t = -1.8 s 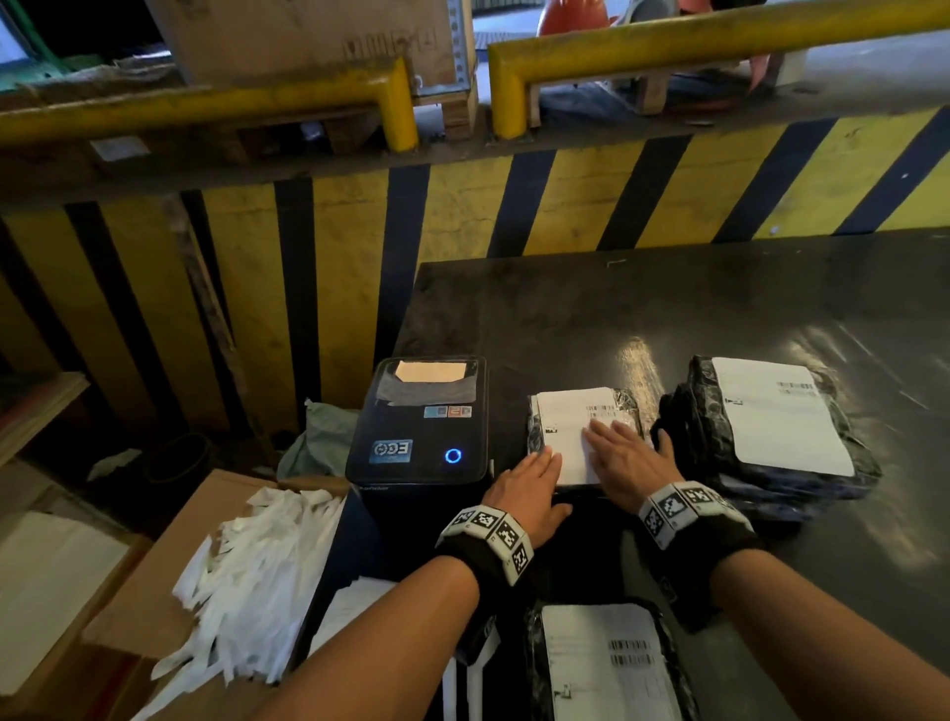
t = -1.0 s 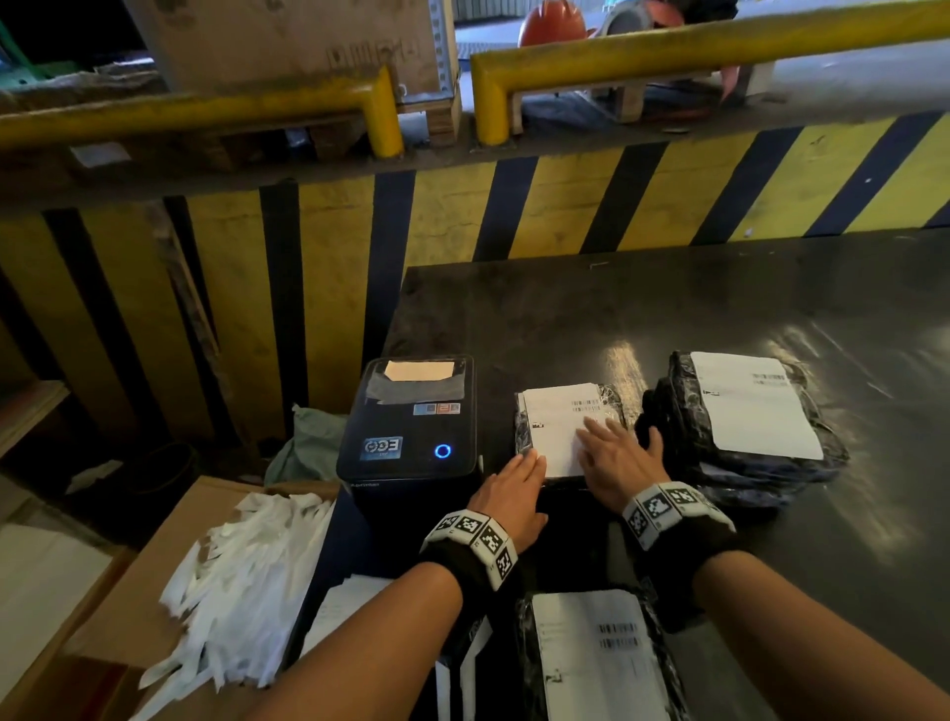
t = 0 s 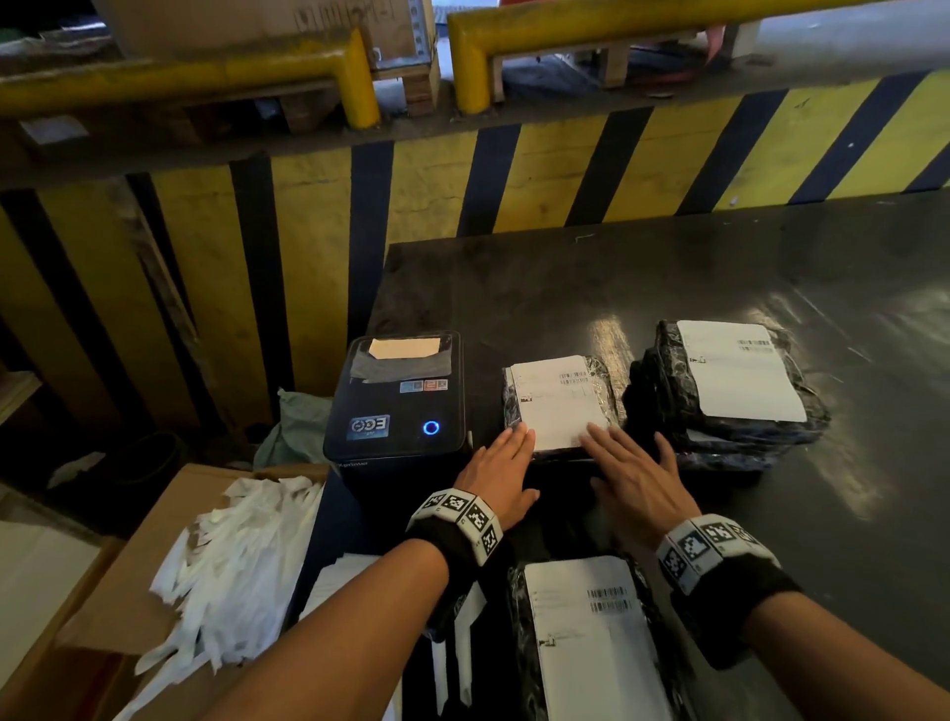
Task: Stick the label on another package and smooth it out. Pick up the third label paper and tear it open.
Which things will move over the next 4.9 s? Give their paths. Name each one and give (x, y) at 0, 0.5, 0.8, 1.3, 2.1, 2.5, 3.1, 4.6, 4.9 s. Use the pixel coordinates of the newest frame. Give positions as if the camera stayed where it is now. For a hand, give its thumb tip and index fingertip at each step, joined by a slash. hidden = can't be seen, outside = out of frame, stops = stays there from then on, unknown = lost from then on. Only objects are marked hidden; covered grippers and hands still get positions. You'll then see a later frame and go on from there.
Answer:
black plastic-wrapped package: (560, 404) (560, 404) (560, 404) (559, 408) (552, 405) (588, 465) outside outside outside
white barcode shipping label: (338, 589) (338, 589) (338, 589) (338, 589) (338, 589) (338, 589) (338, 589) (338, 589) outside
left hand: (538, 485)/(532, 423) (527, 495)/(524, 430) (521, 495)/(522, 432) (508, 551)/(488, 513) (501, 565)/(488, 518) (495, 573)/(487, 519) outside/(496, 685) (309, 658)/(318, 595) (306, 668)/(319, 606)
right hand: (592, 473)/(581, 426) (560, 463)/(551, 416) (571, 476)/(558, 422) (571, 420)/(607, 395) (554, 407)/(594, 378) (612, 444)/(625, 433) (611, 664)/(653, 577) (358, 643)/(407, 612) (369, 657)/(384, 682)

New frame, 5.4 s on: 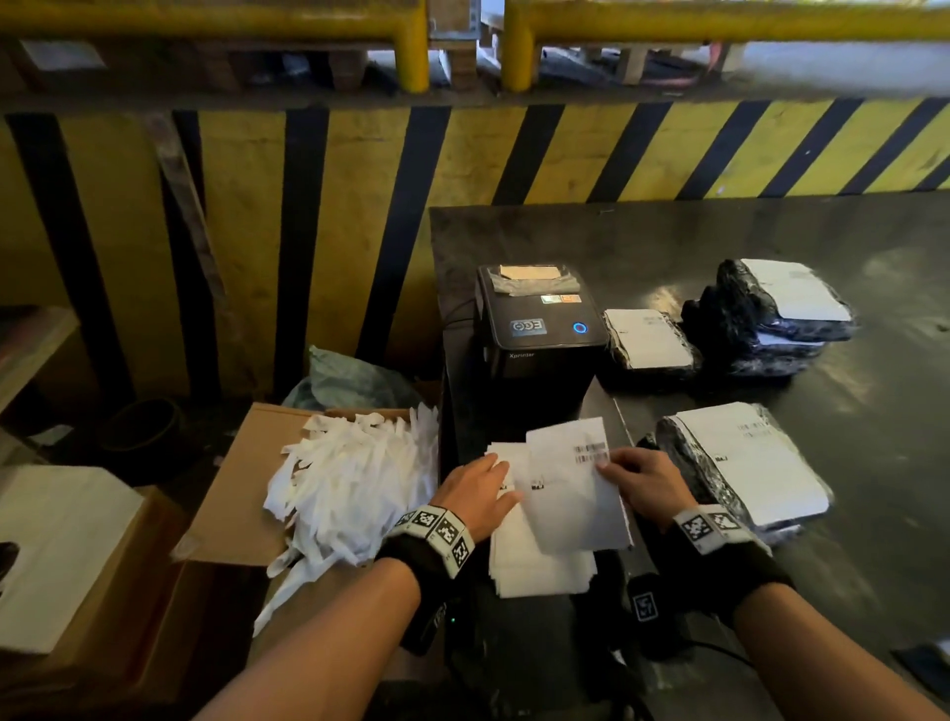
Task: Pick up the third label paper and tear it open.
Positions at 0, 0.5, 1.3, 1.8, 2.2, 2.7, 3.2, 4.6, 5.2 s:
white barcode shipping label: (574, 485) (572, 414) (613, 379) (619, 370) (665, 416) (681, 419) (620, 372) (492, 435) (512, 462)
white label backing paper: hidden hidden hidden hidden hidden hidden (647, 437) (626, 477) (599, 493)
left hand: (519, 483)/(507, 457) (554, 359)/(555, 333) (594, 328)/(604, 296) (602, 326)/(600, 285) (661, 331)/(658, 348) (635, 343)/(640, 347) (592, 344)/(598, 336) (449, 380)/(458, 377) (492, 401)/(496, 396)
right hand: (597, 461)/(594, 470) (603, 414)/(609, 417) (689, 344)/(675, 359) (685, 343)/(680, 360) (657, 348)/(655, 357) (661, 359)/(657, 370) (620, 367)/(623, 357) (612, 444)/(614, 431) (593, 473)/(592, 465)

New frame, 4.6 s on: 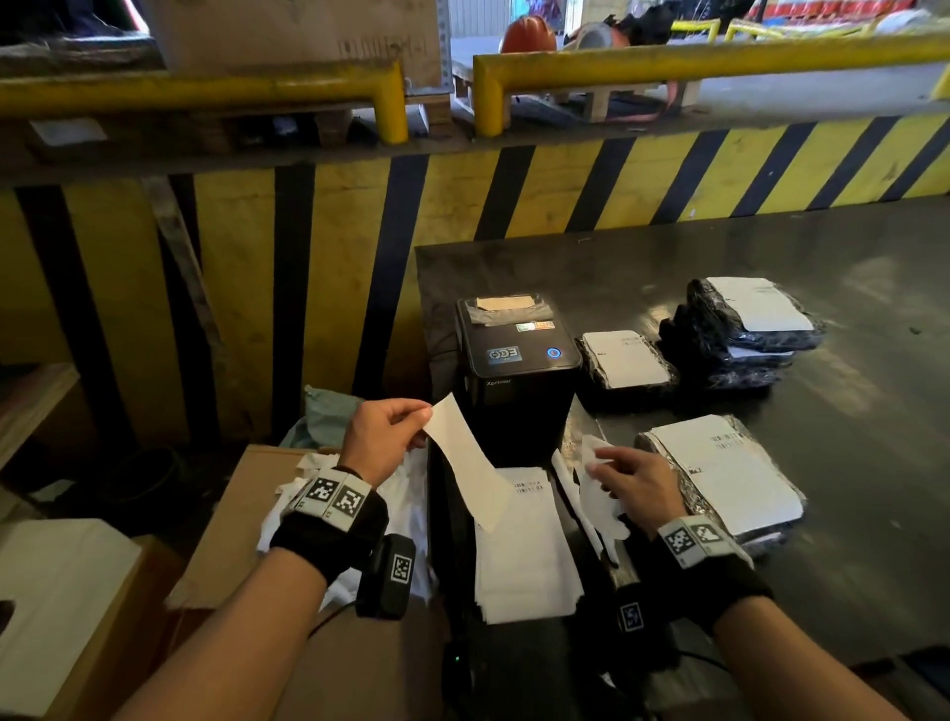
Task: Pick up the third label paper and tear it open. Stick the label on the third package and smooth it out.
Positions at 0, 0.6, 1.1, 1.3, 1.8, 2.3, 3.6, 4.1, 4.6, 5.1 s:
white barcode shipping label: (468, 461) (488, 487) (587, 386) (626, 361) (682, 304) (642, 336) (625, 356) stops
white label backing paper: (601, 495) (580, 513) (620, 485) hidden hidden hidden hidden hidden hidden hidden
left hand: (425, 410)/(433, 407) (466, 428)/(471, 423) (560, 328)/(570, 321) (602, 300)/(610, 296) (644, 298)/(635, 287) (611, 340)/(606, 318) (603, 352)/(594, 336) (616, 380)/(598, 360) stops
right hand: (588, 463)/(590, 450) (574, 494)/(574, 485) (583, 369)/(584, 362) (621, 340)/(620, 341) (706, 280)/(702, 278) (659, 321)/(652, 315) (643, 340)/(641, 337) (623, 338)/(621, 334) (615, 338)/(613, 332) (627, 334)/(626, 329)

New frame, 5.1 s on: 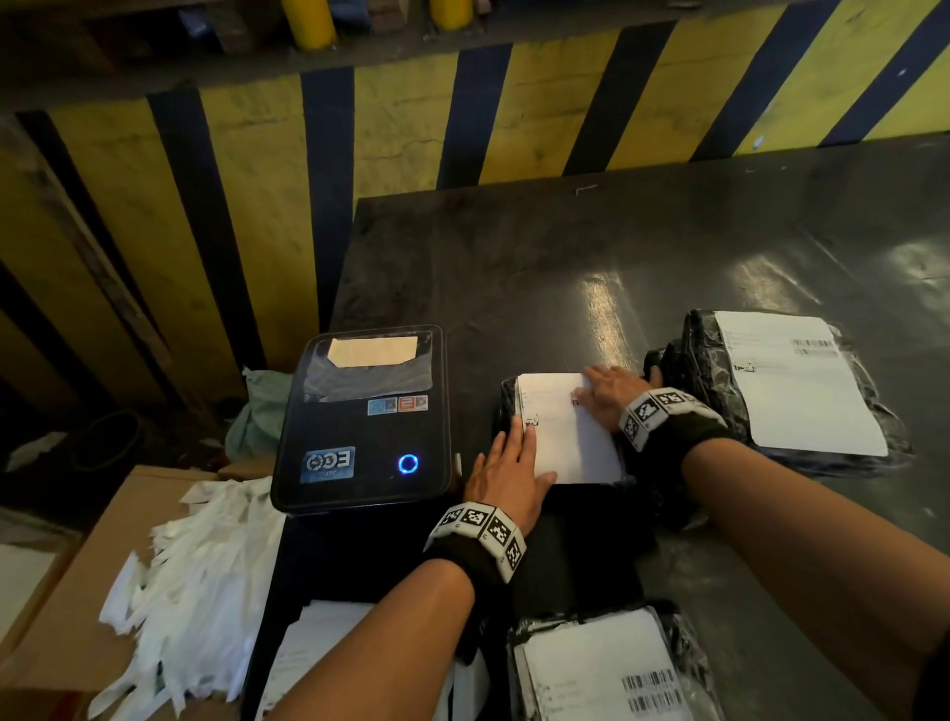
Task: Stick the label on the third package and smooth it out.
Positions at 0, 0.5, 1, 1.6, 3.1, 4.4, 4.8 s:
left hand: (548, 470)/(529, 426) (548, 468)/(528, 424) (542, 483)/(529, 437) (533, 507)/(529, 448) (508, 517)/(526, 450) (506, 525)/(524, 450) (510, 527)/(523, 450)
right hand: (577, 386)/(586, 368) (575, 395)/(585, 376) (568, 419)/(569, 391) (578, 427)/(583, 398) (565, 475)/(555, 433) (572, 522)/(537, 464) (639, 527)/(604, 475)

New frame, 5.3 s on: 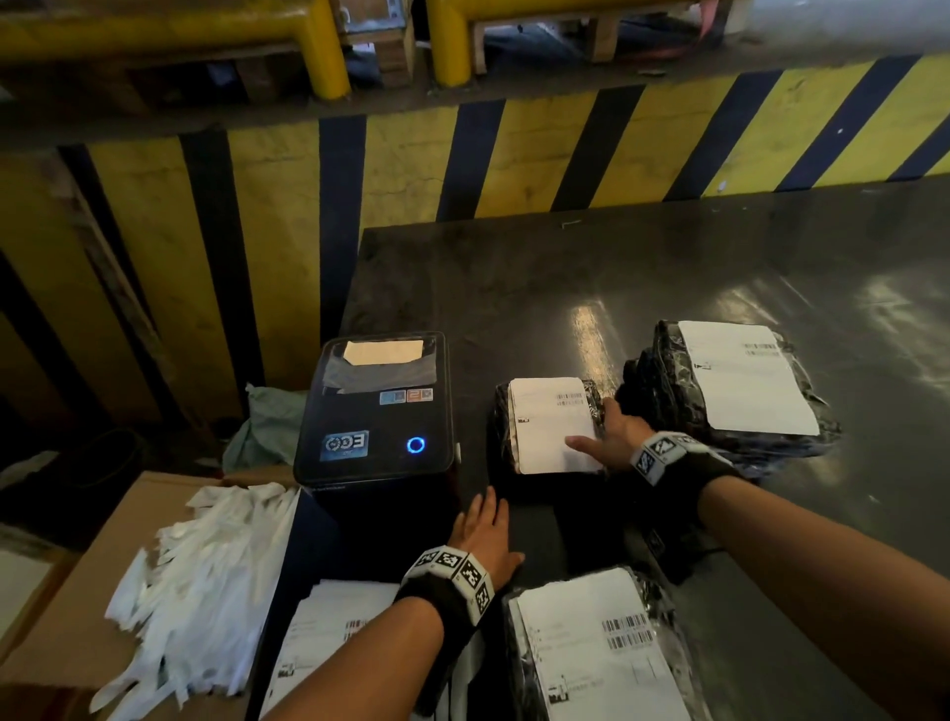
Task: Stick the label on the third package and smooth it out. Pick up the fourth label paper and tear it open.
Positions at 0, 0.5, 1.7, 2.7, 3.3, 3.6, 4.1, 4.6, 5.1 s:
black plastic-wrapped package: (551, 428) (547, 427) (667, 553) outside outside stops
white barcode shipping label: (554, 425) (548, 425) (677, 545) outside outside stops
white barcode shipping label: (334, 632) (334, 632) (334, 632) (334, 632) (334, 632) (334, 632) (377, 674) (382, 611) (336, 576)
left hand: (519, 550)/(501, 492) (526, 555)/(502, 495) (480, 704)/(478, 629) outside (308, 662)/(301, 582) (292, 719)/(295, 629) outside/(297, 647) (270, 681)/(294, 609) (220, 553)/(241, 512)
right hand: (559, 443)/(602, 403) (544, 450)/(579, 424) (730, 550)/(734, 492) outside/(692, 613) (311, 644)/(350, 529) (311, 680)/(348, 599) (361, 669)/(384, 692) (358, 648)/(348, 672) (308, 664)/(313, 660)

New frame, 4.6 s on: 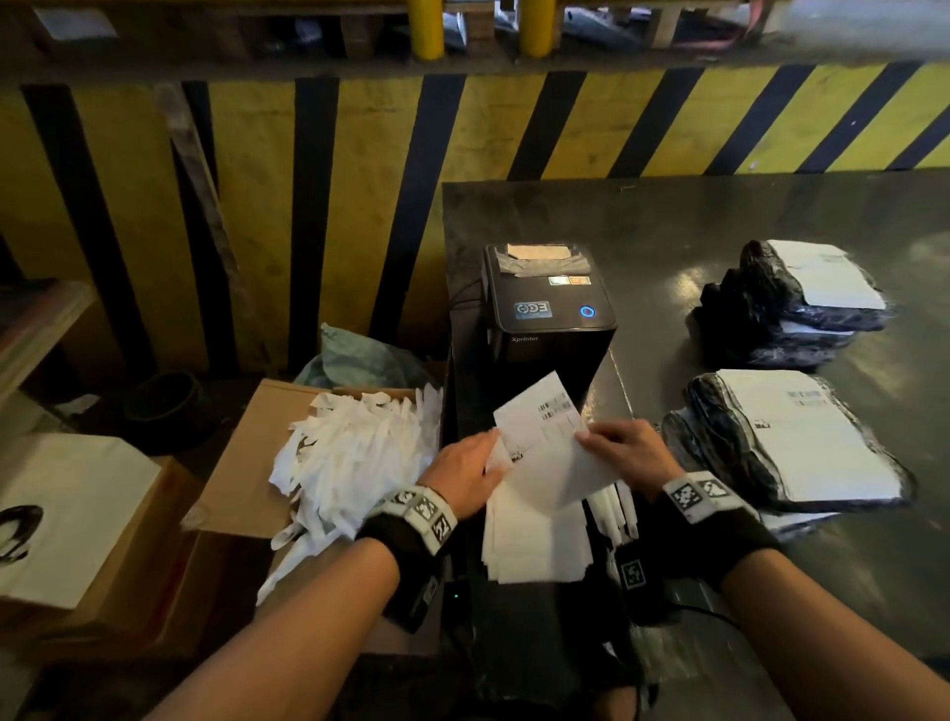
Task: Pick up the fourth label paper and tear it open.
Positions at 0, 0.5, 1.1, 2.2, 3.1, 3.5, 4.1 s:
white barcode shipping label: (552, 443) (552, 391) (593, 368) (658, 406) (602, 348) (504, 345) (420, 341)
white label backing paper: hidden hidden hidden hidden (644, 421) (623, 367) (647, 428)
left hand: (504, 465)/(503, 427) (518, 338)/(525, 315) (565, 307)/(586, 282) (648, 300)/(643, 318) (557, 317)/(566, 309) (434, 336)/(441, 333) (410, 314)/(418, 307)
right hand: (579, 433)/(576, 447) (591, 406)/(589, 407) (671, 335)/(663, 346) (638, 317)/(636, 326) (623, 348)/(634, 342) (683, 371)/(690, 365) (633, 389)/(636, 376)

